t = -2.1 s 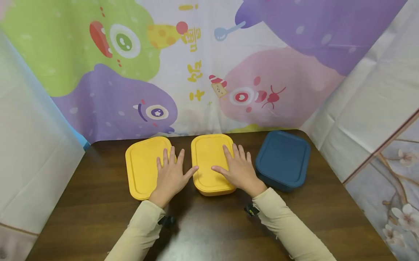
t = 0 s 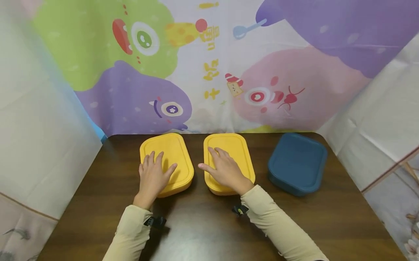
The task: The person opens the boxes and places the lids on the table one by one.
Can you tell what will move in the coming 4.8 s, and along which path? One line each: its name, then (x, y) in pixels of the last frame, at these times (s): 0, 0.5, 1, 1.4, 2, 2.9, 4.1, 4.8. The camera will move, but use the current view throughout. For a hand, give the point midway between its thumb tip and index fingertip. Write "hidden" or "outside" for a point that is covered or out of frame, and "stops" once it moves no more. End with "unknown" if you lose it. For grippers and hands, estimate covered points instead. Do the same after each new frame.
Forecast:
yellow plastic box: (168, 172) (168, 172) (168, 172) (168, 172) (167, 172) (167, 171) (163, 172) (153, 173)
yellow plastic lid: (166, 164) (166, 164) (166, 164) (166, 164) (165, 164) (166, 163) (162, 164) (153, 166)
left hand: (169, 157) (160, 159) (152, 161) (151, 162) (150, 162) (147, 164) (143, 164) (133, 164)
right hand: (202, 154) (192, 156) (182, 160) (183, 162) (183, 167) (187, 167) (181, 172) (170, 175)

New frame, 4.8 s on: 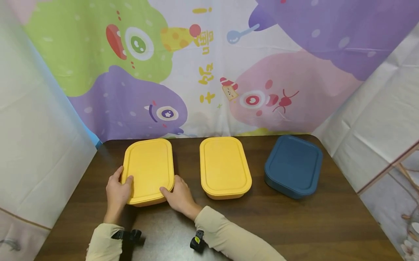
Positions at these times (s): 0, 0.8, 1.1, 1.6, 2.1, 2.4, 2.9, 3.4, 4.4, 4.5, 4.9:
left hand: (128, 169) (128, 169) (128, 170) (129, 170) (136, 173) (145, 178) (157, 188) (159, 192) stops

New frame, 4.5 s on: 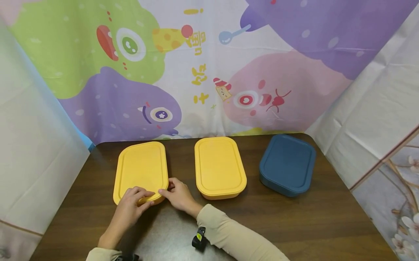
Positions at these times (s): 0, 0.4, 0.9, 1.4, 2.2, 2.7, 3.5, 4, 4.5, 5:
yellow plastic lid: (141, 173) (141, 173) (141, 174) (141, 173) (141, 173) (141, 173) (140, 170) (136, 168) (133, 164) (128, 162)
left hand: (155, 196) (155, 196) (155, 195) (155, 195) (154, 196) (154, 196) (151, 190) (145, 185) (138, 182) (127, 178)

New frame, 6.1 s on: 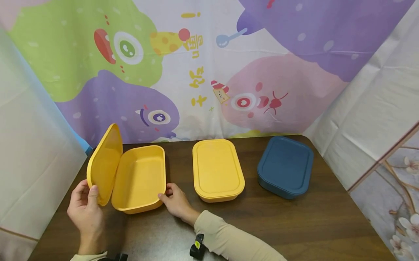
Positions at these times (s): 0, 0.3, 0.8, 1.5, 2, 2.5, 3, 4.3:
yellow plastic lid: (105, 164) (103, 164) (97, 167) (92, 172) (90, 173) (92, 174) (94, 175) (92, 179)
left hand: (97, 179) (92, 179) (84, 181) (76, 184) (72, 184) (74, 187) (78, 193) (80, 203)

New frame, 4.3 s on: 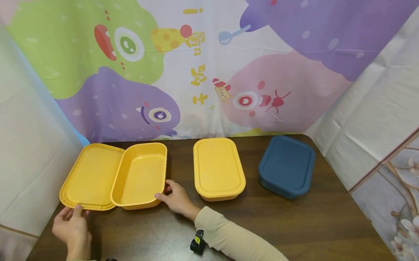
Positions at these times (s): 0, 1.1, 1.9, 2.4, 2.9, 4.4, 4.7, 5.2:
yellow plastic lid: (92, 177) (92, 181) (94, 184) stops
left hand: (80, 201) (77, 206) (80, 209) (79, 212) (77, 212) (102, 184) (108, 180) (119, 172)
right hand: (160, 186) (161, 184) (161, 184) (161, 184) (160, 185) (160, 177) (160, 174) (162, 167)

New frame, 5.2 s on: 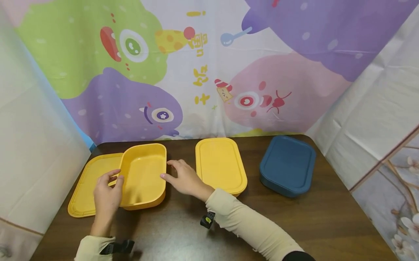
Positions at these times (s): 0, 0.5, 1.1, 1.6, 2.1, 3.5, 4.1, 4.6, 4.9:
left hand: (123, 171) (139, 166) (157, 163) (168, 160) (180, 160) (199, 168) (201, 171) stops
right hand: (165, 166) (170, 163) (178, 160) (186, 159) (196, 157) (220, 161) (230, 162) (234, 165) (237, 166)

